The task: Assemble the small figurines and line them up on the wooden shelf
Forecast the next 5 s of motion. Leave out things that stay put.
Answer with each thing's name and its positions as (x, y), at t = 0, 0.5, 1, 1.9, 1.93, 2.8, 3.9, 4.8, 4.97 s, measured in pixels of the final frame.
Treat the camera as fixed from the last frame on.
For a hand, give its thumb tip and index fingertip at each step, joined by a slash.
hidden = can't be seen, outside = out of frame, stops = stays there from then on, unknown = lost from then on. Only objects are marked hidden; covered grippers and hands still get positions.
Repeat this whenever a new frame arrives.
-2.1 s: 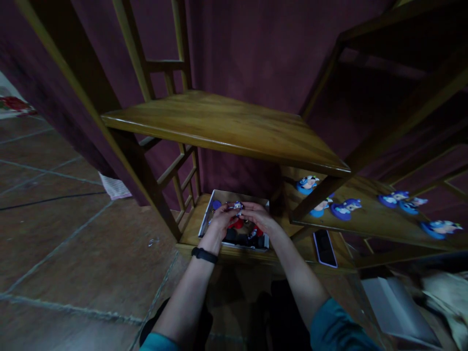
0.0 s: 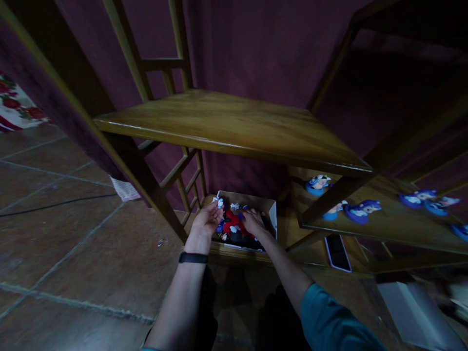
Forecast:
small white and purple figurine: (219, 203) (223, 205) (233, 206) (241, 204) (243, 203) (247, 200) (247, 204) (244, 208) (243, 209)
round purple figurine base: hidden (242, 219) (239, 213) (237, 209) (238, 208) (242, 207) (241, 211) (239, 213) (239, 214)
left hand: (218, 204)/(217, 202) (221, 205)/(220, 202) (232, 207)/(227, 203) (244, 213)/(240, 204) (244, 213)/(240, 204) (238, 209)/(236, 203) (237, 211)/(235, 209) (236, 211)/(234, 212) (234, 212)/(231, 212)
right hand: (244, 219)/(239, 211) (247, 219)/(242, 216) (243, 210)/(242, 208) (244, 208)/(243, 204) (245, 207)/(243, 204) (248, 203)/(249, 197) (247, 209)/(247, 202) (244, 211)/(246, 204) (244, 213)/(245, 206)

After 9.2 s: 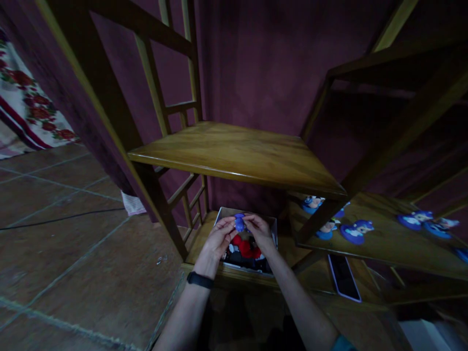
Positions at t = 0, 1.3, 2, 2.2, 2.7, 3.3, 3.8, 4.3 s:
right hand: (245, 222)/(244, 221) (248, 221)/(247, 220) (246, 223)/(246, 220) (244, 225)/(244, 218) (240, 231)/(242, 217) (239, 230)/(241, 217) (238, 231)/(240, 217) (242, 227)/(242, 215)

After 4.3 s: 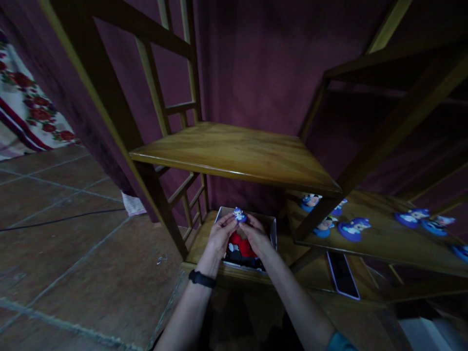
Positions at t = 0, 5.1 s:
small white and purple figurine: (238, 213) (252, 335)
round purple figurine base: (241, 218) (253, 349)
left hand: (239, 223)/(236, 216) outside/(245, 336)

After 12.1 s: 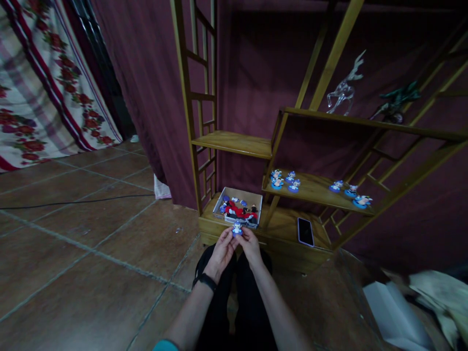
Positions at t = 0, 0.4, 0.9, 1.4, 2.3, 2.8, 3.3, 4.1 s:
left hand: (233, 234)/(232, 229) (233, 234)/(232, 232) (234, 234)/(233, 230) (235, 234)/(236, 229) (238, 236)/(238, 231) (237, 235)/(238, 230) (236, 234)/(236, 232) (242, 241)/(240, 230)

